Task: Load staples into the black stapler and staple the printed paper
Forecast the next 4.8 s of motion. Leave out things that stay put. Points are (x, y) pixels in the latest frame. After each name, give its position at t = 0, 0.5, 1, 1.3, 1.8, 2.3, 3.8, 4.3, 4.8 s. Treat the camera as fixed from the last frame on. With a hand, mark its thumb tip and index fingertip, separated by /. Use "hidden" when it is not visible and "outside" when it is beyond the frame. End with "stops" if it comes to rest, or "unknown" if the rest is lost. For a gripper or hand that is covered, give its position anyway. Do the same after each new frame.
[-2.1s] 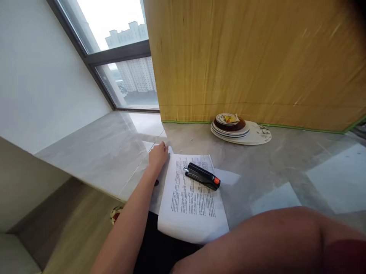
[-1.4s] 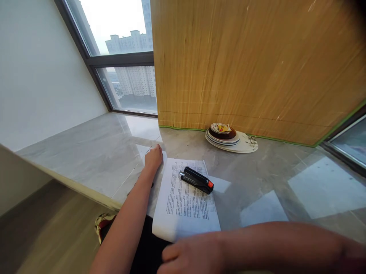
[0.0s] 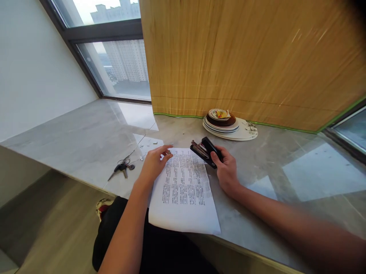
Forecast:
black stapler: (207, 153) (206, 153) (199, 160) (196, 165) (197, 165) (197, 166) (195, 169) (188, 177) (208, 178)
strip of staples: hidden (175, 155) (177, 156) (179, 161) (180, 163) (181, 165) hidden hidden hidden
left hand: (171, 155)/(174, 149) (175, 157)/(177, 154) (177, 158)/(177, 156) (181, 162)/(182, 161) (182, 163)/(182, 162) (182, 166)/(181, 164) (181, 167)/(180, 168) (167, 152)/(163, 143) (186, 150)/(183, 139)
right hand: (211, 151)/(211, 147) (210, 153)/(209, 149) (203, 161)/(201, 155) (200, 166)/(197, 160) (200, 165)/(197, 160) (200, 166)/(197, 160) (200, 168)/(196, 163) (188, 182)/(186, 174) (211, 188)/(208, 174)

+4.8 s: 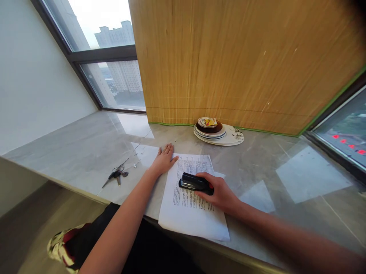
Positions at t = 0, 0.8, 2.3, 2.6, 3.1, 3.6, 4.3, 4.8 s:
black stapler: (196, 183) (193, 179) (231, 199) (233, 193) (227, 196) (226, 196) (217, 193) (242, 175)
printed paper: (193, 196) (193, 196) (201, 196) (202, 199) (208, 202) stops
left hand: (177, 158)/(175, 147) (172, 158)/(177, 155) (220, 215)/(210, 181) (222, 220)/(214, 187) unknown
right hand: (197, 192)/(194, 178) (196, 188)/(191, 175) (244, 212)/(230, 197) (237, 202)/(225, 187) (233, 205)/(220, 194) (232, 204)/(218, 195) (232, 208)/(215, 201) (248, 186)/(240, 177)

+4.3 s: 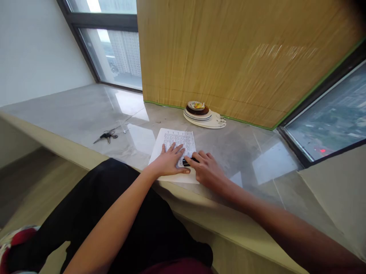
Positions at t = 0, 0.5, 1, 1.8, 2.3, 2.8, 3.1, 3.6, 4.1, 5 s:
black stapler: (191, 161) (213, 148) (191, 151) (190, 151) (186, 151) (191, 151) (199, 154) (200, 150) (197, 155) (195, 152)
strip of staples: hidden hidden hidden hidden (173, 144) (180, 146) (184, 147) hidden hidden hidden
left hand: (191, 173)/(187, 151) (186, 174)/(186, 149) (171, 140)/(174, 139) (165, 141)/(169, 139) (168, 142)/(175, 140) (159, 138)/(160, 133) (184, 147)/(183, 138) (204, 150)/(202, 139) (167, 122)/(165, 118) (171, 123)/(168, 122)
right hand: (197, 167)/(185, 162) (212, 152)/(209, 146) (194, 154)/(193, 145) (193, 157)/(190, 146) (196, 161)/(185, 158) (196, 155)/(191, 148) (199, 153)/(202, 143) (202, 151)/(200, 153) (223, 143)/(218, 143) (196, 154)/(193, 143)

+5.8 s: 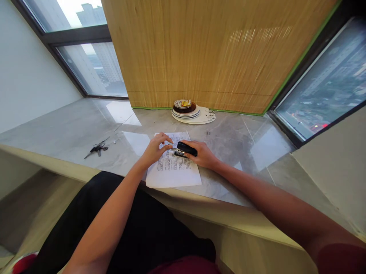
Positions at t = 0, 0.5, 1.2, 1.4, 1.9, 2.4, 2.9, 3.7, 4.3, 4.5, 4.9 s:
black stapler: (186, 150) (186, 150) (186, 151) (186, 151) (186, 151) (188, 153) (164, 144) (207, 153) (208, 154) (204, 153) (153, 145)
printed paper: (173, 161) (173, 161) (173, 161) (173, 161) (173, 161) (173, 161) (172, 163) (213, 175) (212, 175) (210, 172) (157, 160)
left hand: (173, 146)/(174, 144) (174, 150)/(175, 148) (174, 150)/(175, 148) (174, 150)/(175, 149) (169, 150)/(175, 151) (172, 152)/(171, 149) (141, 127)/(139, 127) (145, 129)/(149, 133) (149, 135)/(150, 141) (148, 133)/(149, 138) (95, 128)/(103, 141)
right hand: (185, 154)/(179, 142) (185, 154)/(179, 142) (185, 155)/(179, 143) (185, 155)/(179, 143) (185, 155)/(179, 143) (185, 157)/(180, 147) (163, 149)/(160, 138) (217, 138)/(210, 135) (210, 144)/(203, 137) (206, 143)/(198, 136) (153, 139)/(153, 132)

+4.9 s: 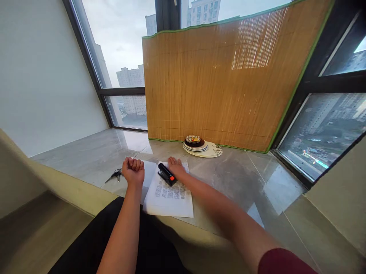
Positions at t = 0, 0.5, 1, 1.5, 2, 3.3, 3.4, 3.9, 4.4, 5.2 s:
black stapler: (167, 174) (159, 174) (184, 181) (182, 179) (183, 177) (185, 175) (185, 175) (186, 175) (181, 173) (190, 172)
printed paper: (170, 190) (163, 190) (188, 201) (190, 195) stops
left hand: (131, 156)/(132, 166) (131, 156)/(132, 169) (171, 167)/(169, 170) (175, 182)/(175, 173) (176, 183)/(177, 176) (175, 181)/(174, 177) (175, 181)/(174, 177) (172, 179)/(171, 177) (163, 159)/(170, 171) (169, 168)/(170, 171)
right hand: (167, 168)/(168, 162) (159, 167)/(162, 158) (184, 172)/(183, 164) (184, 177)/(187, 174) (190, 180)/(186, 173) (197, 170)/(203, 178) (197, 169)/(202, 179) (188, 178)/(188, 175) (190, 178)/(183, 176) (192, 174)/(193, 169)

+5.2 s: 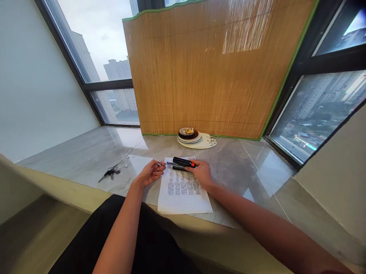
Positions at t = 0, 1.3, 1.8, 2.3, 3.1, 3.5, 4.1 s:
strip of staples: (160, 164) hidden hidden hidden (170, 163) hidden hidden
left hand: (162, 162)/(163, 165) (161, 152)/(160, 148) (160, 157)/(159, 155) (161, 152)/(164, 152) (169, 162)/(170, 161) (172, 164)/(174, 163) (167, 164)/(170, 162)
right hand: (186, 166)/(187, 161) (210, 154)/(209, 154) (200, 153)/(199, 155) (182, 165)/(182, 162) (186, 160)/(184, 163) (186, 161)/(183, 162) (184, 165)/(182, 161)

